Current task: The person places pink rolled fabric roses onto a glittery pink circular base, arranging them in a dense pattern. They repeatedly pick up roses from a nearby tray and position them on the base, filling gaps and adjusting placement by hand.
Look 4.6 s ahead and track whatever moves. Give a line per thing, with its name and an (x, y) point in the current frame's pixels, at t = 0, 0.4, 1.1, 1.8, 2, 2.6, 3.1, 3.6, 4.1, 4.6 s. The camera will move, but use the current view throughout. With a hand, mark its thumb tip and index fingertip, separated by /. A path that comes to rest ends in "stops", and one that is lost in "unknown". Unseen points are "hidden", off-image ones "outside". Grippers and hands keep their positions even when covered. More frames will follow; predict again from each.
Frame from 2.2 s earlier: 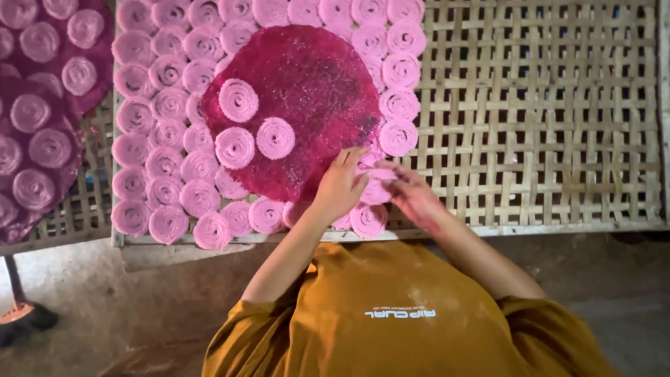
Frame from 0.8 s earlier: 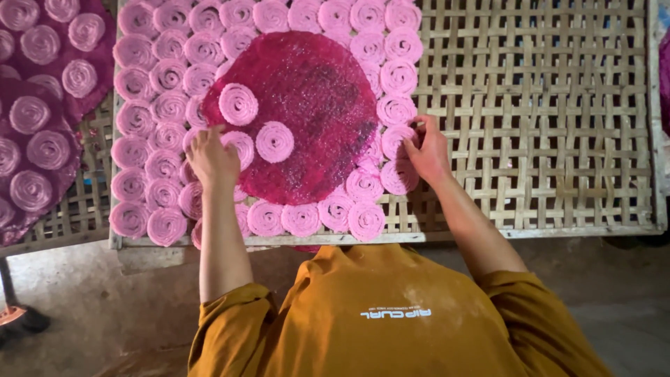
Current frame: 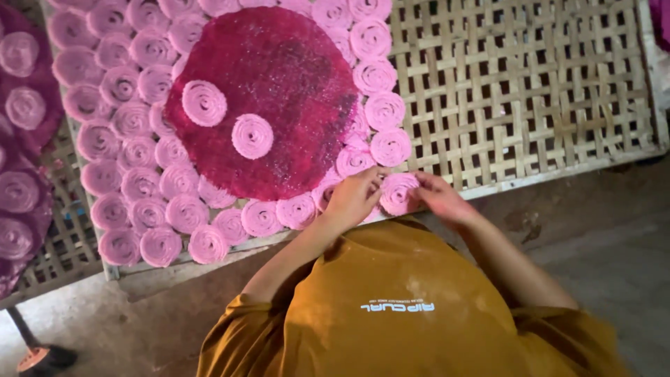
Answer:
dark red round mat: (262, 102) (262, 102) (262, 102) (262, 102) (262, 102) (262, 102) (262, 102) (262, 102) (262, 102) (329, 156)
pink rolled rose: (399, 194) (393, 180) (406, 215) stops
pink rolled rose: (252, 136) (252, 136) (299, 137) outside outside outside stops
pink rolled rose: (204, 103) (204, 103) (204, 103) (226, 132) (233, 127) (405, 20) (405, 7) (410, 7) (428, 2) (428, 2)
left hand: (383, 188)/(388, 171) (346, 164)/(344, 149) (303, 147)/(281, 127) (220, 142)/(204, 143) (224, 126)/(211, 124) (379, 24)/(370, 7) (389, 1)/outside outside (364, 48)/(360, 31) (277, 210)/(262, 200)
right hand: (414, 187)/(405, 175) (399, 171)/(402, 156) (324, 135)/(314, 132) outside outside (408, 11)/(397, 4) (407, 1)/outside (417, 2)/outside (386, 20)/(389, 5) (332, 63)/(336, 49)

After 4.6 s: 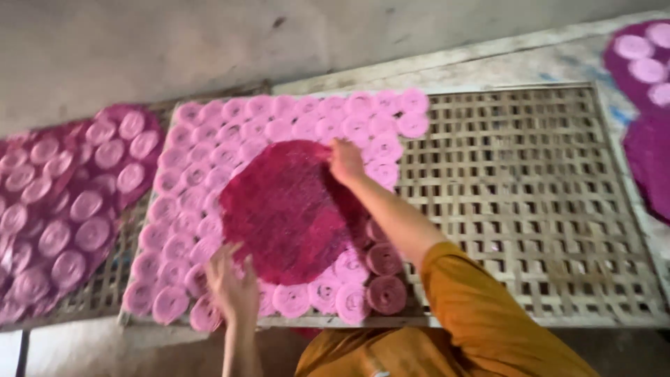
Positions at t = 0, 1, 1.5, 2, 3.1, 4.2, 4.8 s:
dark red round mat: (290, 212) outside hidden hidden hidden hidden hidden
magenta round mat: hidden hidden hidden hidden (37, 187) outside outside
pink rolled rose: hidden hidden hidden hidden (5, 186) outside outside
pink rolled rose: hidden hidden hidden hidden (10, 165) outside outside
pink rolled rose: hidden hidden hidden hidden (18, 157) outside outside
pink rolled rose: hidden hidden hidden hidden (36, 166) (4, 189) (9, 179)
pink rolled rose: hidden hidden hidden hidden (45, 193) (2, 214) (13, 204)
pink rolled rose: hidden hidden hidden hidden (33, 223) outside outside
pink rolled rose: hidden hidden hidden hidden (53, 208) outside (13, 224)
pink rolled rose: hidden hidden hidden hidden (23, 182) outside outside
left hand: (248, 256)/(238, 244) (304, 324)/(292, 316) outside outside outside outside outside
right hand: (327, 155)/(332, 146) outside (337, 251)/(342, 230) (99, 270)/(95, 267) (61, 159)/(53, 154) (26, 179)/(38, 174) (36, 163)/(37, 164)

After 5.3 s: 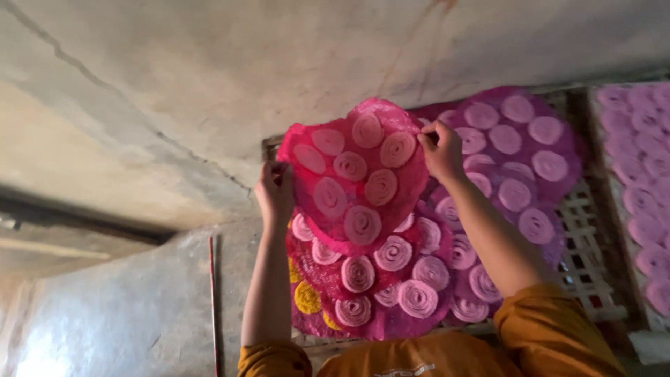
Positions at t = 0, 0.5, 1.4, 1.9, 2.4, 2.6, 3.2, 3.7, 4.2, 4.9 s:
magenta round mat: (354, 176) (608, 282) outside outside stops
magenta round mat: (356, 180) (589, 285) outside hidden hidden hidden hidden hidden hidden hidden
pink rolled rose: (309, 158) (533, 222) outside outside outside outside outside outside outside outside
pink rolled rose: (329, 141) (579, 220) outside outside outside outside outside outside outside outside
pink rolled rose: (366, 130) outside hidden outside outside outside outside stops
pink rolled rose: (397, 149) outside outside outside stops
pink rolled rose: (381, 187) (650, 316) outside outside stops
pink rolled rose: (362, 224) (593, 350) outside outside stops
pink rolled rose: (330, 197) (572, 296) outside outside stops
pink rolled rose: (350, 165) (599, 262) outside outside stops
left hand: (290, 169)/(285, 168) (511, 224)/(502, 221) outside outside outside outside outside outside outside outside
right hand: (422, 136)/(427, 134) outside outside outside outside outside outside outside outside outside

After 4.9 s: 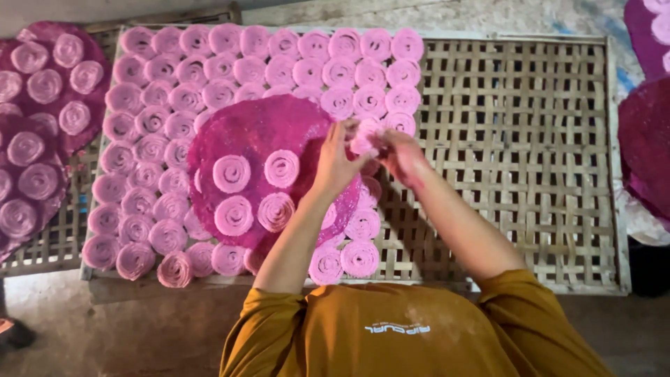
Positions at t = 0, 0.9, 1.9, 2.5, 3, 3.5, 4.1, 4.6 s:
pink rolled rose: (366, 137) (392, 155) (378, 142) stops
pink rolled rose: (326, 215) (326, 215) (326, 215) (308, 198) (356, 213) (370, 204) (388, 198) (388, 198)
pink rolled rose: (276, 212) (276, 212) (276, 212) (276, 212) (276, 212) (276, 212) (276, 212) (278, 189)
pink rolled rose: (282, 169) (282, 169) (381, 186) (380, 177) (384, 169) stops
left hand: (363, 147)/(352, 124) (358, 149)/(357, 136) (374, 183)/(377, 169) (309, 184)/(302, 167) (349, 207)/(352, 189) (363, 199)/(361, 186) (264, 207)/(253, 189) (285, 201)/(282, 192)
right hand: (384, 130)/(373, 129) (403, 151)/(406, 138) (388, 186)/(382, 174) (388, 175)/(393, 159) (368, 209)/(356, 206) (383, 202)/(383, 184) (392, 168)/(406, 160) (361, 197)/(360, 196)

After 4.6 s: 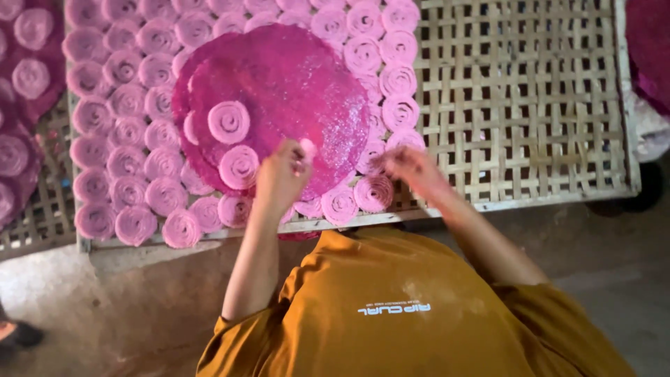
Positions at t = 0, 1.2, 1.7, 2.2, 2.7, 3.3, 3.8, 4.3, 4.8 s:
magenta round mat: (272, 113) (272, 113) (272, 113) (332, 128) (325, 137) (325, 137) (325, 137) (349, 99) (350, 120)
pink rolled rose: (304, 153) (401, 174) (423, 208) stops
pink rolled rose: (240, 167) (238, 153) (252, 164) (273, 122) (403, 84) outside outside stops
pink rolled rose: (228, 121) (228, 121) (228, 121) (228, 121) (228, 121) (295, 167) (293, 159) (424, 79) outside
left hand: (307, 166)/(303, 157) (271, 158)/(255, 137) (245, 153)/(217, 139) (269, 130)/(242, 120) (387, 94)/(369, 86) (273, 176)/(248, 171) (270, 163)/(256, 156) (385, 107)/(387, 101) (420, 147)/(416, 125)
right hand: (389, 157)/(387, 156) (411, 179)/(409, 172) (380, 151)/(376, 141) (376, 124)/(369, 118) (399, 75)/(382, 89) outside (449, 7)/outside (411, 77)/(379, 103) outside

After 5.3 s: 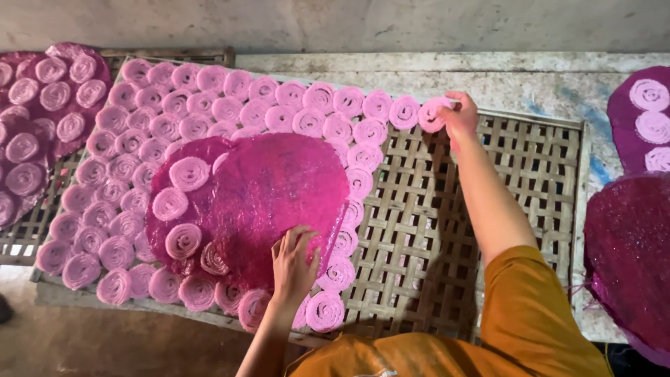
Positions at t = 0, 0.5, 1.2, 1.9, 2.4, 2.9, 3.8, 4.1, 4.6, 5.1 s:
magenta round mat: (277, 212) (278, 212) (286, 210) (283, 202) (434, 223) (592, 245) (547, 236) stops
pink rolled rose: (435, 114) (430, 114) (430, 113) (416, 111) stops
pink rolled rose: (224, 164) (224, 164) (224, 164) (224, 164) (224, 164) (224, 164) (224, 164) (224, 164) (198, 163) (353, 152)
pink rolled rose: hidden hidden hidden hidden (257, 166) (246, 174) (363, 136) (358, 138) (365, 130) (365, 130)
left hand: (317, 249)/(314, 234) (319, 250)/(316, 236) (318, 249)/(317, 234) (318, 243)/(314, 234) (290, 196)/(286, 188) (241, 173)/(236, 165) (351, 137)/(351, 127) (332, 138)/(333, 127) (208, 164)/(199, 150) (311, 175)/(306, 162)
right hand: (436, 109)/(445, 93) (437, 110)/(444, 96) (436, 104)/(439, 101) (371, 162)/(368, 162) unknown

